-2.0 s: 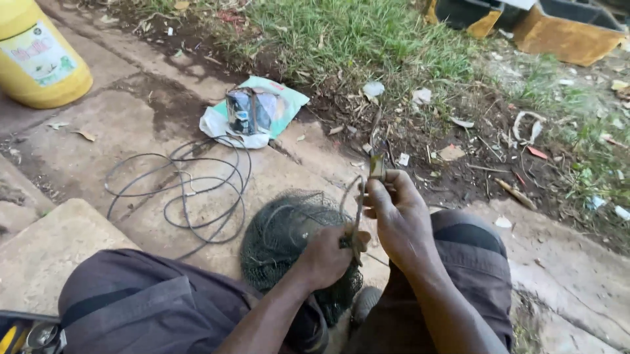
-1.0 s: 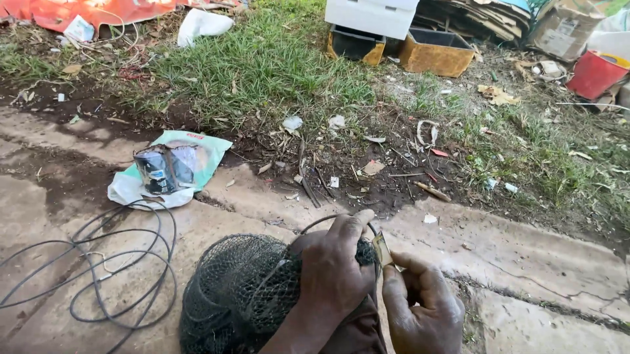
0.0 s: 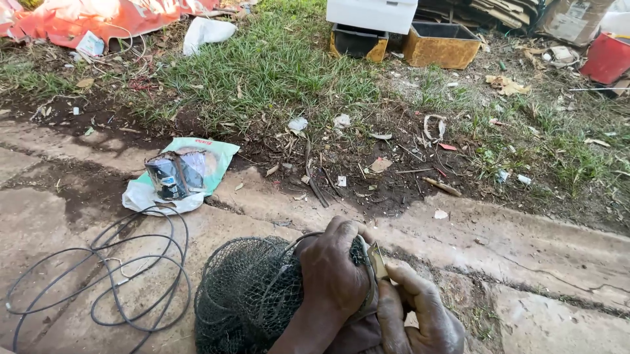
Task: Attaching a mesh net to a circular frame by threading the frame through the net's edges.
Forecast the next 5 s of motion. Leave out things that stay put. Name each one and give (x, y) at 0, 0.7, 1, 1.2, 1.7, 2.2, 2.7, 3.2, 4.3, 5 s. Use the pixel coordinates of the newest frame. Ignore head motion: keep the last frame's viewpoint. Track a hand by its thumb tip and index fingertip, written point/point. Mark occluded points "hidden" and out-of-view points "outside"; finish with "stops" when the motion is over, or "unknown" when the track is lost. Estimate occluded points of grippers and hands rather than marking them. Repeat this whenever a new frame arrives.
small utility knife: (378, 264) (369, 261) (371, 263) (366, 263) (366, 261) (373, 264) (388, 254) (389, 267) (382, 270) (375, 271)
dark cable hoop: (325, 234) (324, 235) (322, 234) (322, 235) (323, 235) (325, 234) (339, 230) (341, 225) (342, 218) (342, 217)
left hand: (374, 245)/(370, 242) (368, 245)/(367, 244) (370, 247)/(368, 243) (352, 236)/(368, 245) (356, 243)/(365, 240) (365, 243)/(367, 241) (369, 277)/(364, 259) (357, 271)/(365, 262) (366, 272)/(372, 251) (363, 269)/(367, 250)
right hand: (384, 284)/(391, 265) (379, 280)/(384, 265) (380, 283)/(386, 265) (374, 284)/(380, 264) (375, 283)/(373, 269) (379, 287)/(382, 272) (390, 276)/(401, 246) (396, 288)/(397, 259) (389, 290)/(394, 260) (375, 290)/(384, 259)

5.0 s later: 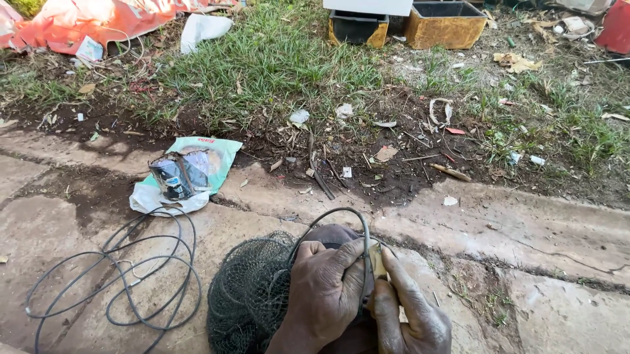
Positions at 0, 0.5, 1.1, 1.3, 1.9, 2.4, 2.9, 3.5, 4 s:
dark green mesh net: (252, 290) (251, 293) (248, 298) (239, 306) (239, 318) (239, 306) (237, 300) (259, 282) (351, 226)
small utility knife: (378, 264) (377, 258) (396, 253) (360, 273) (238, 233) (118, 193) (263, 204) (280, 192) (401, 117)
dark cable hoop: (342, 209) (339, 209) (321, 212) (317, 213) (441, 114) hidden hidden hidden hidden
left hand: (366, 262)/(370, 242) (371, 262)/(379, 241) (356, 263)/(345, 224) (348, 261)/(342, 227) (189, 262)/(193, 248) (302, 272)/(297, 269) (195, 238)/(213, 237) (130, 252)/(169, 227) (306, 260)/(310, 256)
right hand: (379, 283)/(387, 251) (380, 277)/(386, 247) (395, 271)/(380, 265) (365, 287)/(356, 279) (517, 116)/(515, 124) (135, 197)/(131, 201) (262, 213)/(257, 215) (284, 210)/(280, 208) (400, 138)/(393, 127)

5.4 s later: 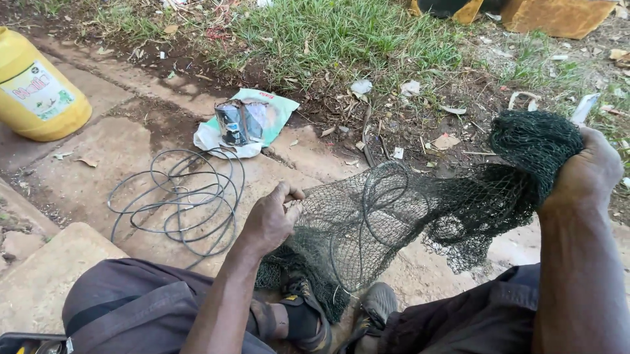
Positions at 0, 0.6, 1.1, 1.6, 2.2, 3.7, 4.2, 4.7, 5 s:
dark green mesh net: (433, 211) (436, 209) (431, 215) (431, 216) (424, 222) (422, 226) (452, 234) (455, 222) (348, 234)
small utility knife: (583, 110) (553, 105) (551, 110) (549, 106) (530, 111) (610, 142) (606, 129) (600, 113) (492, 141)
dark cable hoop: (372, 211) (380, 224) (375, 224) (381, 229) (381, 231) (375, 229) (411, 228) (406, 207) (357, 206)
left hand: (300, 207)/(302, 198) (343, 238)/(356, 225) (342, 216)/(344, 218) (352, 241)/(357, 231) (354, 236)/(359, 228) (337, 214)/(342, 206) (357, 261)/(348, 276) (381, 253)/(383, 244) (342, 227)/(347, 221)
right hand: (570, 134)/(565, 127) (540, 130)/(535, 119) (538, 132)/(533, 123) (533, 129)/(531, 123) (523, 131)/(517, 119) (593, 155)/(596, 153) outside/(589, 107) (546, 136)/(539, 138) (495, 156)/(494, 150)

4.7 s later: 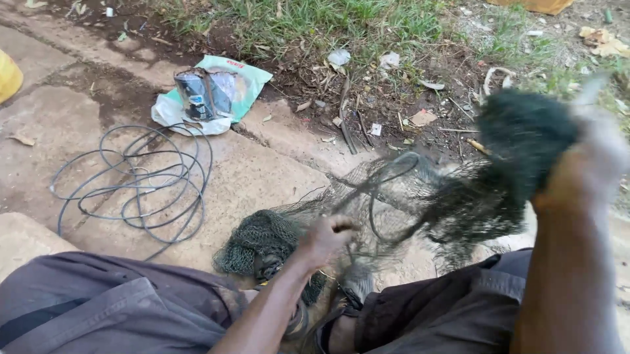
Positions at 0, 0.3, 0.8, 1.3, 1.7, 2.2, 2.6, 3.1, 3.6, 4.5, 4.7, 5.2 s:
dark green mesh net: (433, 206) (322, 221) (316, 216) (305, 208) (316, 232) (302, 203) (304, 225) (317, 243) (321, 237) (306, 252) (307, 253) (302, 241)
small utility knife: (588, 93) (474, 122) (362, 182) (338, 200) (347, 204) (353, 193) (338, 194) (363, 189) (379, 185) (335, 215) (328, 226) (315, 259)
dark cable hoop: (384, 192) (332, 191) (326, 175) (325, 174) (325, 196) (332, 167) (334, 179) (327, 187) (330, 181) (314, 210) (314, 211) (316, 216)
left hand: (357, 239)/(359, 228) (316, 214)/(321, 207) (319, 207)/(318, 199) (322, 208)/(321, 212) (316, 216)/(306, 210) (326, 212)/(329, 216) (315, 211)/(315, 189) (308, 190)/(306, 183) (296, 183)/(281, 175) (294, 178)/(305, 193) (282, 180)/(285, 189) (283, 183)/(288, 188)
right hand: (530, 117)/(522, 119) (476, 139)/(475, 132) (363, 192)/(355, 184) (322, 211)/(326, 207) (334, 215)/(333, 217) (340, 194)/(349, 200) (329, 202)/(331, 188) (348, 200)/(346, 196) (350, 190)/(359, 191) (314, 223)/(319, 227) (304, 233)/(331, 243) (297, 256)/(301, 248)

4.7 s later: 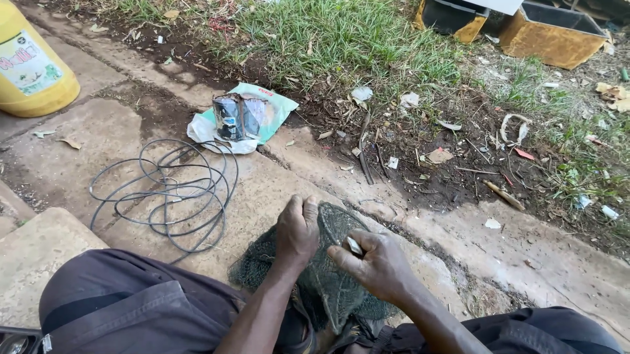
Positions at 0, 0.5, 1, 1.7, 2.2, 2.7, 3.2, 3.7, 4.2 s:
dark green mesh net: (330, 270) (327, 259) (320, 254) (336, 253) (343, 270) (333, 280) (340, 257) (365, 258) (345, 252)
small utility knife: (353, 246) (339, 276) (349, 272) (498, 189) (506, 192) hidden hidden hidden (570, 202)
dark cable hoop: (340, 231) (342, 236) (338, 233) (455, 146) (429, 169) (418, 192) (475, 204) (526, 201) (520, 212)
left hand: (311, 200)/(313, 208) (312, 202)/(316, 207) (279, 185)/(280, 192) (289, 201)/(287, 204) (337, 206)/(349, 218) (380, 234)/(370, 224) (387, 242)/(370, 238) (390, 272)/(371, 274) (414, 249)/(393, 214)
right hand: (330, 250)/(354, 263) (322, 271)/(326, 265) (329, 273)/(338, 266) (531, 182)/(502, 199) (534, 169)/(529, 175) (363, 203)/(364, 212) (458, 184)/(430, 196) (616, 194)/(580, 194) (564, 184)/(523, 182)

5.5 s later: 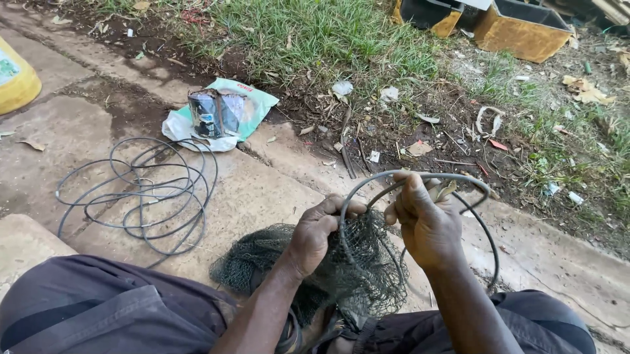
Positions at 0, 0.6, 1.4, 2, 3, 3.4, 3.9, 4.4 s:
dark green mesh net: (330, 267) (311, 262) (300, 261) (308, 270) (303, 261) (304, 255) (297, 258) (302, 257)
small utility knife: (446, 191) (436, 192) (479, 183) (381, 217) hidden hidden (518, 194) (414, 211)
dark cable hoop: (418, 202) (386, 179) (399, 181) (373, 188) (432, 215) (449, 220) (413, 212) (399, 227)
left hand: (343, 217)/(365, 205) (358, 213)/(360, 207) (361, 220)/(365, 224) (329, 208)/(339, 206) (374, 260)/(366, 262) (370, 237)/(360, 227) (365, 244)/(343, 207) (370, 249)/(363, 219)
right hand: (411, 178)/(395, 174) (419, 177)/(395, 190) (467, 171)/(447, 191) (353, 220)/(357, 230) (545, 184)/(534, 185) (549, 170)/(541, 183) (502, 179)/(486, 214) (387, 219)/(390, 232)

